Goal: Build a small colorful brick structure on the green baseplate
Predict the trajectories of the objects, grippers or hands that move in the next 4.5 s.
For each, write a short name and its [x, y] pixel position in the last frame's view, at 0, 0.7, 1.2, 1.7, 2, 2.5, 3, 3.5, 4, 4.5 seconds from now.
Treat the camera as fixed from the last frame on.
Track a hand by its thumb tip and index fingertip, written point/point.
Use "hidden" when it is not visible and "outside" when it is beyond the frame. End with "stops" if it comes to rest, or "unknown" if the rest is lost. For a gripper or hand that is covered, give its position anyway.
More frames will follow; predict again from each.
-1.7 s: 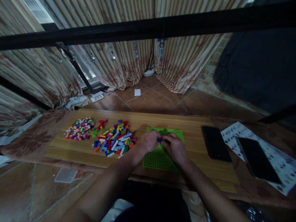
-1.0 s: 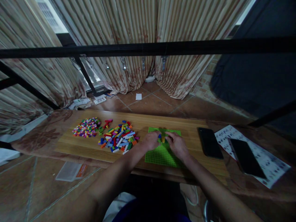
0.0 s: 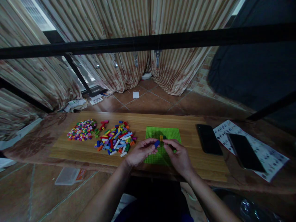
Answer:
blue brick: [157, 144] [151, 150] [172, 151] [168, 137] [168, 139] [162, 142] [158, 143] [158, 143] [161, 142] [161, 142]
green baseplate: [163, 146] [163, 146] [163, 146] [163, 146] [163, 146] [158, 149] [155, 151] [155, 152] [155, 152] [157, 150]
left hand: [156, 147]/[158, 142] [148, 149]/[152, 153] [161, 157]/[162, 163] [159, 144]/[161, 137] [160, 143]/[163, 135] [154, 147]/[157, 140] [151, 148]/[155, 142] [151, 149]/[154, 142] [149, 152]/[151, 142] [153, 153]/[155, 140]
right hand: [166, 146]/[162, 142] [156, 154]/[153, 148] [172, 150]/[173, 145] [168, 136]/[167, 136] [171, 139]/[168, 136] [163, 145]/[160, 142] [160, 146]/[158, 146] [159, 146]/[157, 146] [164, 146]/[162, 142] [169, 156]/[168, 153]

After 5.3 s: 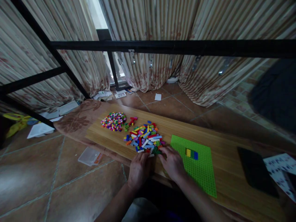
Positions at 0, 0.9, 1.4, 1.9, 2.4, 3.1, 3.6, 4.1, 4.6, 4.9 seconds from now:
long light blue brick: hidden [179, 160] [194, 160] [176, 161] [154, 158] hidden hidden hidden hidden hidden
small yellow brick: hidden hidden hidden hidden [157, 143] [161, 150] [159, 160] [162, 158] [159, 156] [157, 158]
small lime green brick: hidden hidden hidden hidden [159, 144] [163, 150] [162, 160] [164, 157] [160, 156] [159, 159]
small light blue brick: hidden hidden hidden hidden hidden [161, 153] [159, 154] [157, 155] [155, 156] [151, 158]
left hand: [149, 160]/[151, 157] [166, 163]/[170, 154] [187, 159]/[189, 160] [169, 163]/[172, 164] [148, 160]/[152, 160] [160, 158]/[158, 150] [164, 163]/[163, 164] [165, 161]/[167, 161] [160, 155]/[159, 157] [158, 156]/[157, 159]
right hand: [161, 153]/[159, 150] [183, 164]/[178, 162] [202, 163]/[197, 160] [196, 163]/[191, 161] [157, 145]/[157, 142] [164, 151]/[162, 147] [163, 162]/[160, 158] [165, 159]/[163, 156] [160, 158]/[158, 155] [160, 162]/[158, 160]

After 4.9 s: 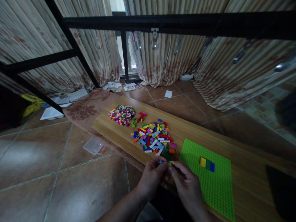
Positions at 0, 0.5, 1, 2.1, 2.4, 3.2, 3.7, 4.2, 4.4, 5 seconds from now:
long red brick: hidden hidden hidden hidden hidden [148, 138] [150, 138] [163, 151] [181, 158] [216, 157]
dark green brick: hidden hidden [169, 158] [175, 162] [168, 156] hidden hidden hidden [169, 156] [169, 156]
left hand: [170, 162]/[167, 164] [165, 160]/[163, 164] [147, 154]/[150, 149] [163, 165]/[166, 155] [161, 163]/[166, 157] [139, 133]/[140, 130] [143, 139]/[145, 133] [166, 156]/[168, 157] [175, 167]/[174, 172] [161, 143]/[159, 138]
right hand: [170, 168]/[167, 165] [174, 164]/[172, 160] [175, 147]/[174, 143] [177, 166]/[173, 160] [172, 160]/[168, 155] [149, 143]/[148, 140] [152, 140]/[149, 135] [167, 159]/[162, 151] [187, 167]/[179, 157] [224, 161]/[215, 157]

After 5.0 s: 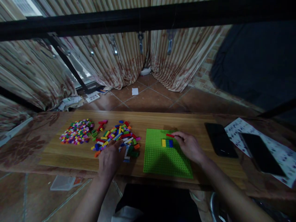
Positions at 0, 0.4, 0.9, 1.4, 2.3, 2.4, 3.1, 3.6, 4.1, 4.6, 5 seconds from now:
left hand: [123, 146]/[122, 142] [158, 137]/[161, 136] [162, 137]/[165, 140] [162, 137]/[164, 138] [160, 136]/[162, 139] [160, 136]/[162, 139] [163, 140]/[161, 139] [129, 158]/[132, 161] [115, 170]/[115, 165] [116, 161]/[115, 158] [116, 166]/[114, 160]
right hand: [175, 136]/[171, 136] [170, 137]/[167, 139] [172, 136]/[170, 138] [172, 137]/[171, 139] [175, 136]/[172, 138] [176, 137]/[173, 138] [171, 143]/[168, 140] [174, 157]/[169, 153] [133, 180]/[128, 180] [126, 169]/[121, 166] [132, 166]/[128, 162]

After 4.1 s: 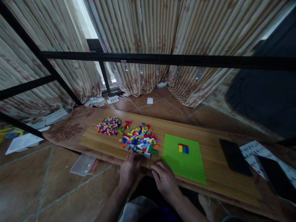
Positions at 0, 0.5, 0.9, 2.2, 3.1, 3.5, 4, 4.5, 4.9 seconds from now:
dark green brick: [154, 152] hidden hidden [181, 156] [187, 156] [185, 153] stops
left hand: [138, 161]/[138, 156] [139, 153]/[138, 151] [138, 158]/[138, 153] [137, 154]/[138, 149] [158, 158]/[160, 155] [175, 155]/[175, 151] [181, 152]/[180, 153] stops
right hand: [154, 171]/[149, 170] [148, 161]/[144, 158] [153, 160]/[149, 157] [182, 159]/[181, 156] [188, 159]/[189, 153] [187, 155]/[186, 149] [192, 156]/[191, 153] [189, 155]/[189, 153] [187, 155]/[187, 155]

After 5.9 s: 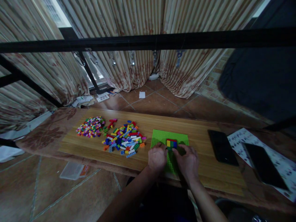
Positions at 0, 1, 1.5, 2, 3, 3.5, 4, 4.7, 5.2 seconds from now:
small white brick: hidden hidden hidden hidden hidden hidden [133, 139] [142, 144] [158, 150]
left hand: [166, 150]/[166, 150] [166, 147]/[166, 146] [156, 154]/[158, 150] [156, 168]/[159, 162] [118, 167]/[122, 163] [120, 163]/[124, 159] [120, 162]/[124, 158] [120, 161]/[124, 157] [155, 161]/[159, 152]
right hand: [174, 148]/[178, 146] [173, 148]/[176, 146] [192, 153]/[191, 150] [183, 153]/[182, 149] [137, 140]/[134, 138] [141, 141]/[139, 139] [134, 140]/[134, 141] [144, 145]/[142, 142] [158, 153]/[157, 149]

